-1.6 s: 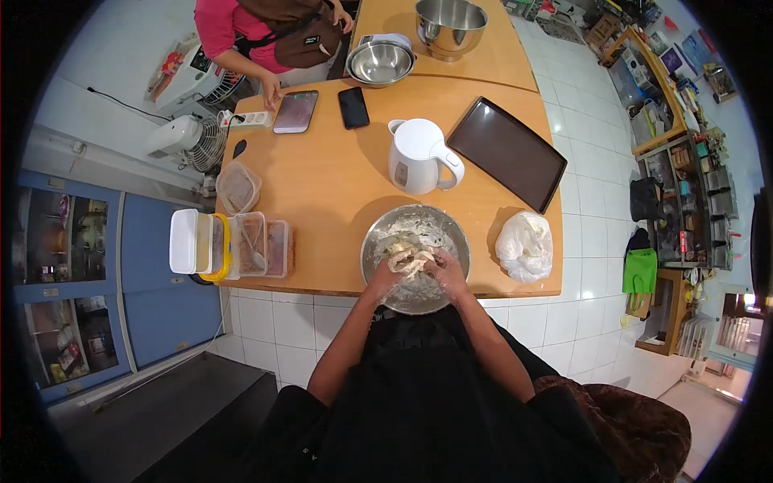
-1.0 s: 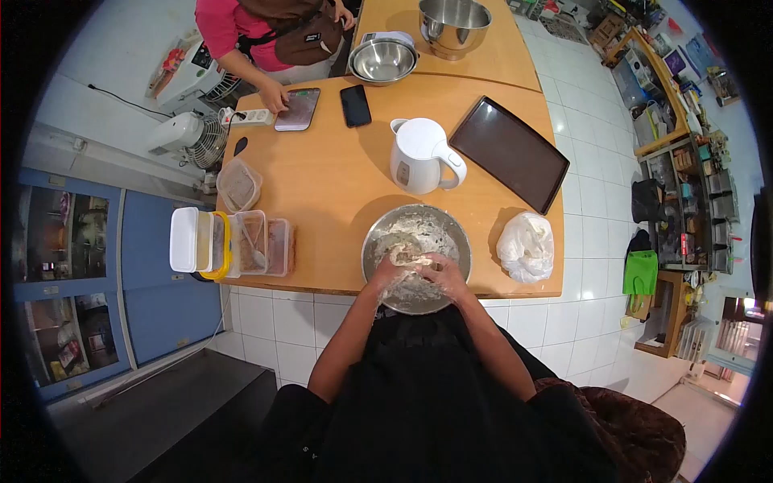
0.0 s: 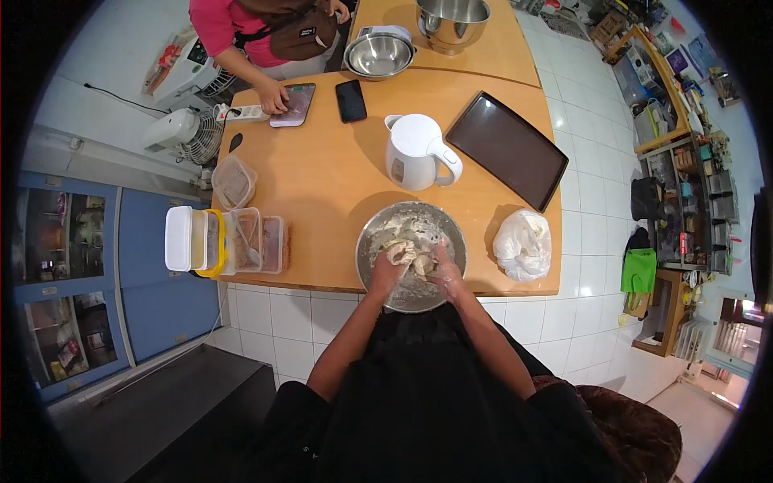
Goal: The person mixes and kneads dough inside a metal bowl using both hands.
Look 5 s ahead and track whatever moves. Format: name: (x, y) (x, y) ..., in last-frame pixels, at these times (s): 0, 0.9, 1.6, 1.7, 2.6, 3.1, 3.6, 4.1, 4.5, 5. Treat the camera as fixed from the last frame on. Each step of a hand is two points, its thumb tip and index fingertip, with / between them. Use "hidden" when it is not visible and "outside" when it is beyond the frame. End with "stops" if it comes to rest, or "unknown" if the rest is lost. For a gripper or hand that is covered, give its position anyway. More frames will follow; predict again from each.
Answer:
left hand: (409, 259)/(407, 246) (394, 267)/(390, 243) (413, 267)/(411, 246) (417, 267)/(415, 247) (409, 264)/(400, 246) (416, 264)/(408, 248) (413, 267)/(409, 253) (418, 264)/(417, 255) (413, 265)/(410, 253) (419, 272)/(419, 249)
right hand: (443, 241)/(424, 247) (429, 252)/(429, 241) (422, 258)/(424, 246) (422, 257)/(423, 246) (416, 261)/(419, 250) (417, 261)/(427, 247) (419, 264)/(420, 254) (419, 264)/(422, 252) (423, 262)/(425, 255) (427, 261)/(425, 254)

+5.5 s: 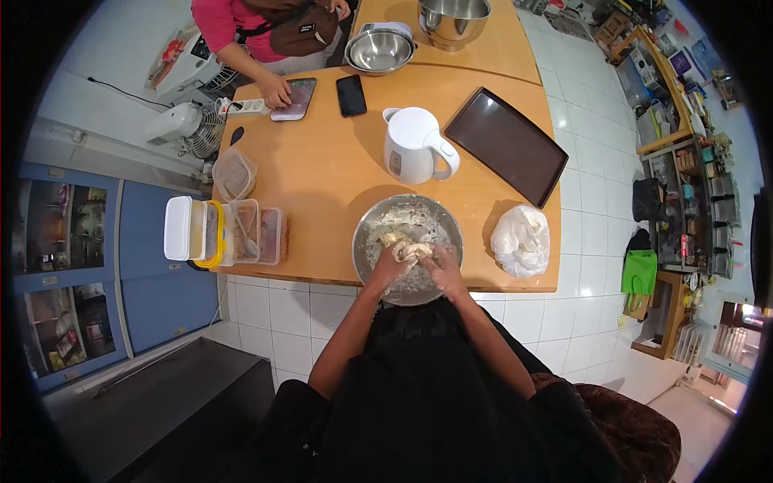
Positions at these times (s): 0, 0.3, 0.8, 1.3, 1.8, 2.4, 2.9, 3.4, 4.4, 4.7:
lump of pale dough: (411, 251) (412, 257) (412, 253) (410, 253) (416, 255) (414, 255) (415, 256) (412, 253) (412, 243) (403, 235)
left hand: (415, 260)/(413, 246) (414, 267)/(414, 249) (411, 266)/(408, 235) (409, 258)/(404, 234) (418, 262)/(416, 234) (404, 272)/(405, 230) (412, 290)/(415, 257) (419, 277)/(412, 259) (411, 267)/(411, 246) (407, 256)/(400, 235)
right hand: (422, 257)/(431, 244) (414, 263)/(421, 249) (421, 255)/(418, 252) (435, 248)/(422, 245) (442, 234)/(423, 239) (433, 239)/(414, 239) (426, 240)/(409, 241) (426, 240)/(406, 242) (438, 226)/(411, 223) (442, 221)/(413, 213)

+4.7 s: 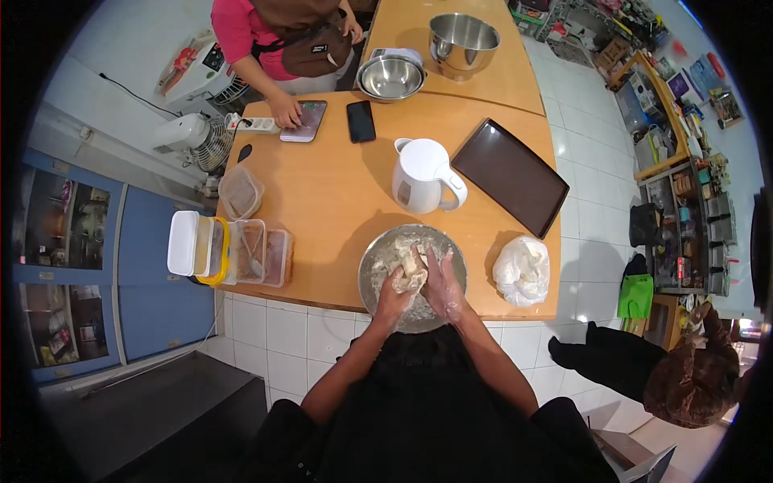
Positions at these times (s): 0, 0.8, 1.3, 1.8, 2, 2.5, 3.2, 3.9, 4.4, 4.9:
left hand: (414, 285)/(408, 265) (395, 267)/(405, 259) (425, 287)/(424, 264) (390, 267)/(412, 255) (373, 262)/(404, 251) (398, 274)/(408, 263) (386, 279)/(412, 276) (402, 271)/(412, 265) (398, 268)/(408, 257) (408, 280)/(411, 270)
right hand: (452, 253)/(422, 244) (420, 278)/(425, 252) (422, 263)/(423, 258) (419, 273)/(418, 255) (423, 275)/(434, 238) (412, 272)/(413, 256) (402, 282)/(403, 269) (423, 269)/(417, 254) (429, 265)/(425, 252) (422, 272)/(418, 268)

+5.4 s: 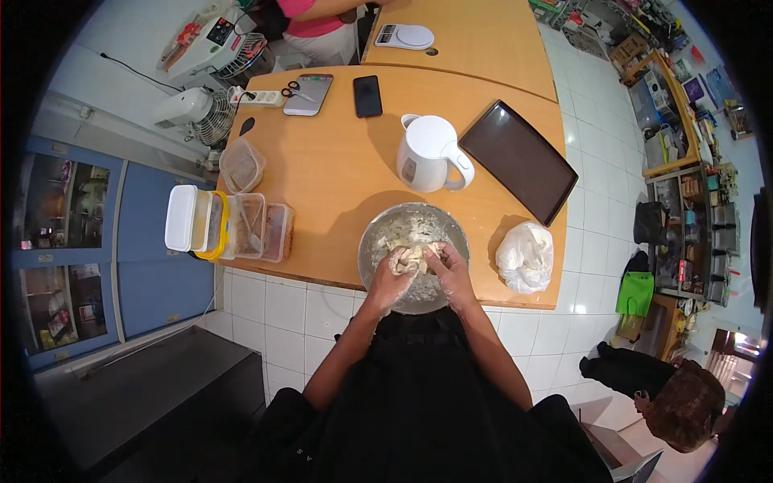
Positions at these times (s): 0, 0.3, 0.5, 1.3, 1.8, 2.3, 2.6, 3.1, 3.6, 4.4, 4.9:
left hand: (417, 267)/(416, 251) (418, 266)/(412, 248) (412, 267)/(414, 254) (408, 260)/(403, 242) (406, 265)/(414, 248) (407, 267)/(410, 248) (403, 269)/(410, 254) (402, 270)/(407, 247) (401, 266)/(402, 243) (401, 271)/(397, 255) (405, 271)/(405, 249)
right hand: (427, 252)/(427, 247) (425, 257)/(425, 251) (430, 259)/(427, 255) (426, 255)/(420, 255) (423, 261)/(419, 259) (431, 258)/(421, 257) (431, 260)/(422, 259) (439, 259)/(429, 252) (425, 268)/(421, 260) stops

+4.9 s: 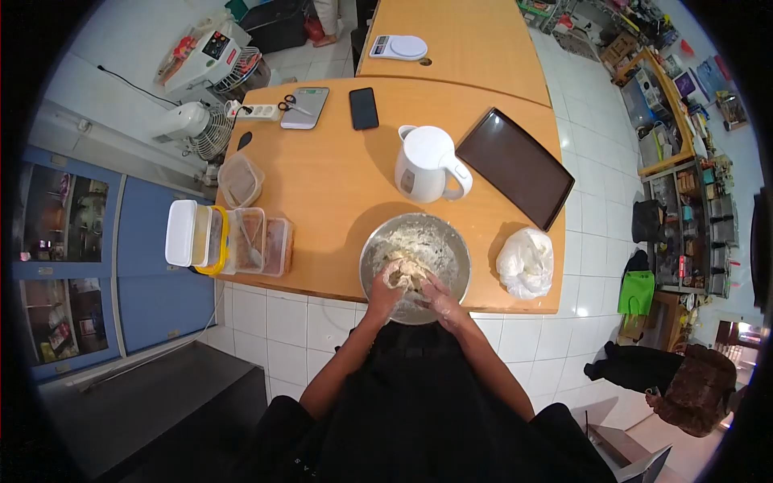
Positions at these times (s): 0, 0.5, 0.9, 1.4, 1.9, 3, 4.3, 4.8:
left hand: (407, 282)/(406, 260) (406, 278)/(409, 259) (406, 281)/(409, 259) (400, 278)/(398, 255) (410, 280)/(409, 262) (396, 272)/(399, 247) (409, 273)/(416, 243) (408, 287)/(420, 256)
right hand: (425, 280)/(422, 272) (421, 273)/(414, 271) (427, 271)/(422, 269) (425, 274)/(417, 271) (431, 273)/(419, 267) (425, 274)/(423, 266) (438, 286)/(436, 271) (462, 272)/(469, 256)

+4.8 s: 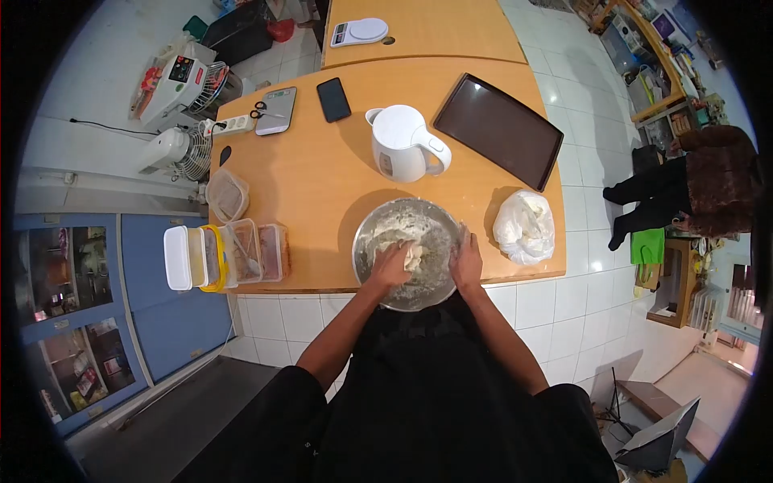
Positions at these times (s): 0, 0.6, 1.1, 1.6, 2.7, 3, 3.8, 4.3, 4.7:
lump of pale dough: (408, 256) (426, 252) (420, 235) (411, 243) (427, 244) (429, 247) (426, 251) (429, 249) (422, 248)
left hand: (405, 271)/(412, 238) (423, 275)/(439, 240) (427, 246)/(427, 226) (418, 245)/(418, 233) (422, 265)/(434, 235) (423, 264)/(425, 226) (424, 261)/(418, 236) (427, 270)/(423, 234) (426, 258)/(412, 220)
right hand: (456, 247)/(461, 230) (463, 245)/(467, 229) (461, 243)/(468, 230) (467, 247)/(471, 234) (470, 248)/(475, 234) (468, 247)/(475, 230) (507, 244)/(522, 231) (481, 255)/(492, 228) (429, 260)/(424, 229)

